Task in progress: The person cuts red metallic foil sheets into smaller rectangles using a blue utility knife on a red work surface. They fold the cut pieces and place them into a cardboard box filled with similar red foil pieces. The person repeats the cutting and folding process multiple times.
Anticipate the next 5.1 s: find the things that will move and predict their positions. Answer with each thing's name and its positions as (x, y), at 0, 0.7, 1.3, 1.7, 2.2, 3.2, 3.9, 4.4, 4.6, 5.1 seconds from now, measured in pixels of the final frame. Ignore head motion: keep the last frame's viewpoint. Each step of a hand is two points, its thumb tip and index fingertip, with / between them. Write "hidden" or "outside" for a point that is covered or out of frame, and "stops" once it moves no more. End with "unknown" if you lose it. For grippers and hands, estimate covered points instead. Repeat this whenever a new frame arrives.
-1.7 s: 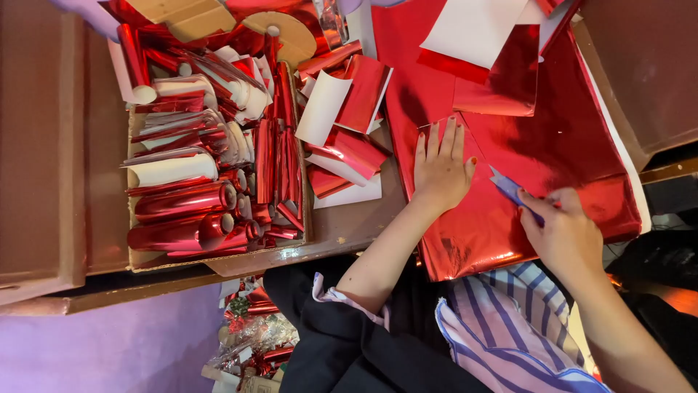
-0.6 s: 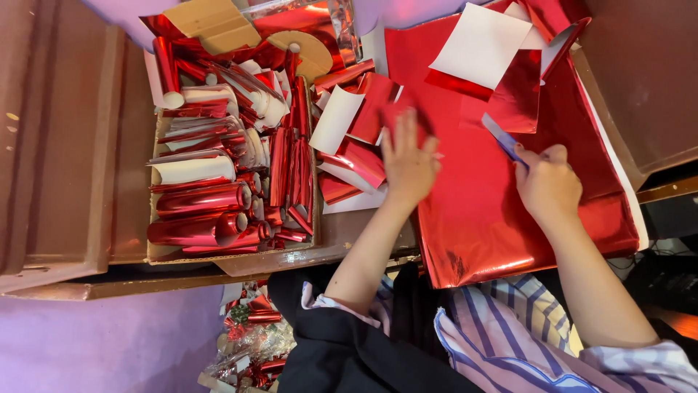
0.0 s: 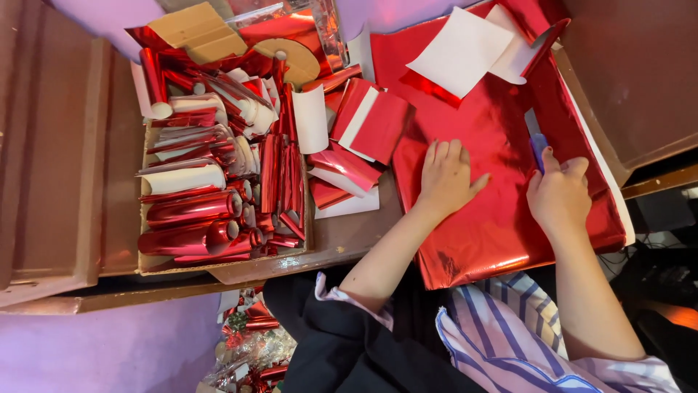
blue utility knife: (539, 147) (521, 148) (527, 164) stops
red foil piece with white back: (464, 147) (470, 202) (476, 205) (465, 200) (467, 203) (468, 202) stops
left hand: (490, 175)/(460, 154) (485, 253)/(474, 220) (459, 255)/(464, 182) (444, 187)/(437, 193) (450, 194)/(438, 177) (455, 188)/(443, 172) (482, 220)/(462, 186) (484, 219)/(459, 187) (483, 219)/(460, 186) (470, 217)/(461, 189)
right hand: (535, 172)/(549, 149) (519, 177)/(528, 150) (515, 221)/(492, 189) (496, 214)/(502, 216) (496, 201)/(499, 190) (499, 202)/(494, 186) (496, 212)/(486, 194) (494, 221)/(488, 186) (494, 218)/(488, 186) (494, 237)/(479, 229)

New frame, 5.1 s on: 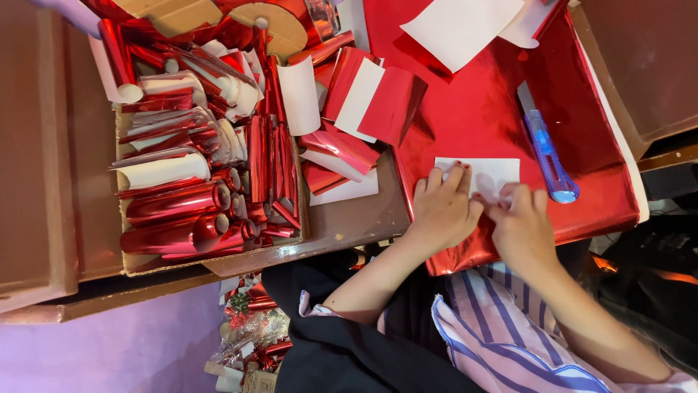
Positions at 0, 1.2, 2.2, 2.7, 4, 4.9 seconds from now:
blue utility knife: (543, 142) (543, 142) (517, 209) (513, 207) (514, 208) (497, 159)
red foil piece with white back: (478, 180) (481, 183) (451, 137) (453, 134) (455, 157) (453, 157)
left hand: (476, 200)/(466, 169) (434, 203)/(466, 171) (466, 153)/(462, 120) (469, 148)/(465, 116) (476, 165)/(461, 131) (476, 165)/(460, 131)
right hand: (500, 219)/(484, 211) (450, 237)/(437, 212) (524, 243)/(523, 208) (523, 238)/(520, 210) (519, 234)/(516, 211) (504, 179)/(498, 162)

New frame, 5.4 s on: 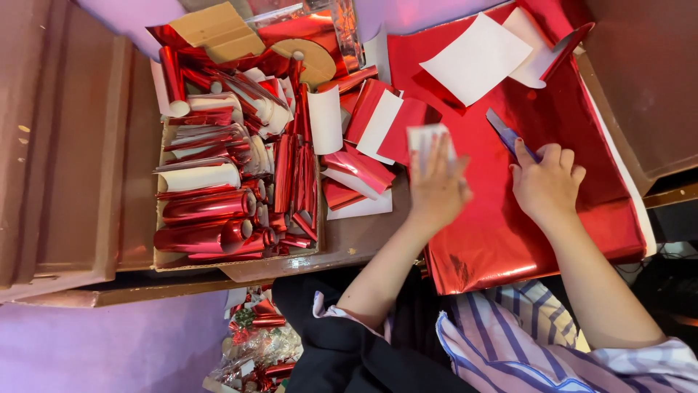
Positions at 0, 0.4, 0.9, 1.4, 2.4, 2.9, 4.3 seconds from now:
blue utility knife: (515, 142) (532, 157) stops
red foil piece with white back: (431, 153) (401, 112) stops
red foil sheet with white back: (474, 61) (474, 63) (481, 142) (487, 198) (494, 200) (494, 198) (500, 199)
left hand: (462, 186)/(466, 158) (473, 186)/(471, 159) (458, 176)/(442, 140) (466, 210)/(463, 198) (472, 192)/(473, 178) (473, 188)/(471, 179) (481, 187)/(483, 189)
right hand: (512, 167)/(520, 142) (472, 138)/(461, 124) (521, 193)/(496, 174) (517, 204)/(522, 194) (524, 196)/(533, 184) (526, 193)/(529, 187) (507, 246)/(488, 224)

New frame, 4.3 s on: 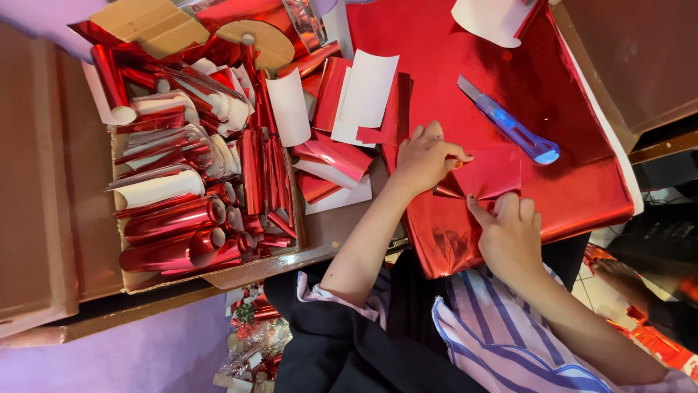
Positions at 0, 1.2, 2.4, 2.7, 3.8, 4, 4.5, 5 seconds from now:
blue utility knife: (506, 121) (506, 121) (503, 218) (500, 222) (494, 188) (488, 170) (482, 113) (492, 127)
red foil sheet with white back: (480, 175) (480, 165) (439, 145) (440, 145) (440, 145) (439, 145) (437, 149) (385, 104)
left hand: (460, 163)/(462, 165) (465, 176)/(454, 155) (462, 154)/(460, 124) (462, 154)/(460, 123) (462, 154)/(453, 120) (462, 154)/(452, 120) (477, 176)/(467, 132) (471, 156)/(466, 125)
right hand: (492, 221)/(471, 200) (455, 209)/(433, 203) (519, 248)/(517, 220) (520, 251)/(516, 223) (506, 208)/(502, 189) (500, 194)/(497, 172) (494, 135)/(490, 113) (494, 76)/(498, 45)

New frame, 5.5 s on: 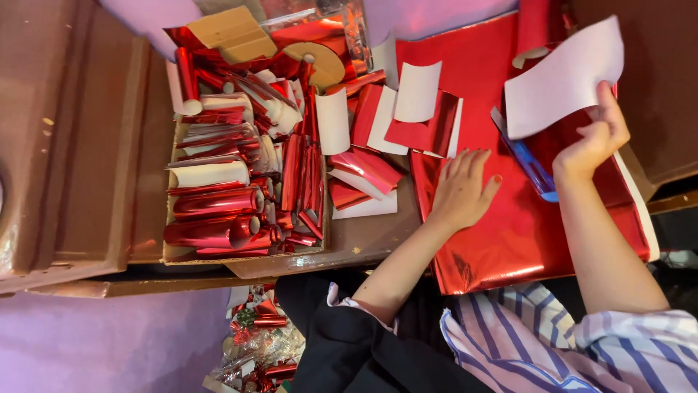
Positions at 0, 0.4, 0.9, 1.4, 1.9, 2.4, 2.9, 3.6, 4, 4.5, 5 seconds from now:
curled red foil sheet with white back: (565, 81) (518, 137) (495, 162) (475, 173) (505, 198) (513, 194) (516, 201) (520, 210) (505, 201) (506, 216) (496, 197)
left hand: (497, 177)/(488, 151) (487, 161)/(450, 142) (485, 168)/(482, 162) (489, 172)/(476, 179) (490, 199)/(467, 152) (489, 190)/(486, 184) (487, 197)/(486, 168) (490, 206)/(494, 186) (478, 199)/(479, 178) (483, 209)/(491, 191) (466, 196)/(472, 182)
right hand: (590, 127)/(600, 85) (543, 156)/(574, 149) (546, 176)/(551, 185) (506, 206)/(508, 198) (522, 195)/(518, 185) (516, 196)/(519, 182) (513, 200)/(517, 197) (514, 201)/(519, 195) (521, 200)/(524, 196) (523, 194)/(526, 191) (502, 205)/(512, 189)

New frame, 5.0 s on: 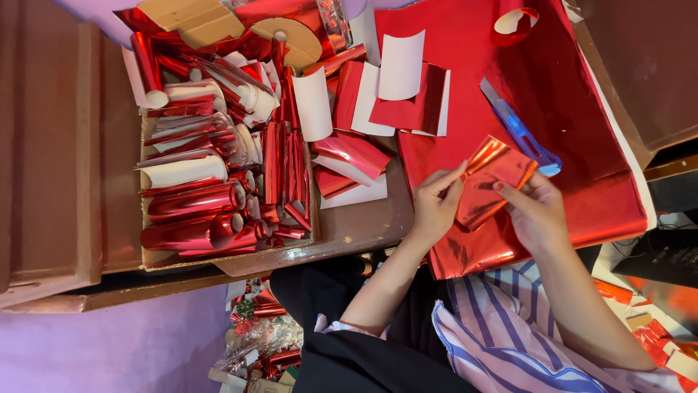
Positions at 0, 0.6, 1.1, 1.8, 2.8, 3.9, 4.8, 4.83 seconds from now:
blue utility knife: (518, 129) (518, 129) (518, 129) (518, 129) (518, 129) (527, 212) (522, 213) (521, 214)
curled red foil sheet with white back: (491, 181) (475, 179) (476, 176) (473, 178) (469, 180) (458, 149) stops
left hand: (458, 178)/(465, 163) (447, 176)/(458, 160) (447, 176)/(458, 158) (454, 175)/(467, 169) (470, 183)/(472, 167) (480, 160)/(460, 136) (487, 155)/(475, 122) (487, 155)/(475, 122)
right hand: (496, 186)/(507, 167) (485, 185)/(489, 183) (493, 192)/(493, 187) (476, 211)/(490, 183) (504, 170)/(507, 165) (532, 236)/(534, 210) (527, 235)/(529, 210) (526, 234)/(528, 210)

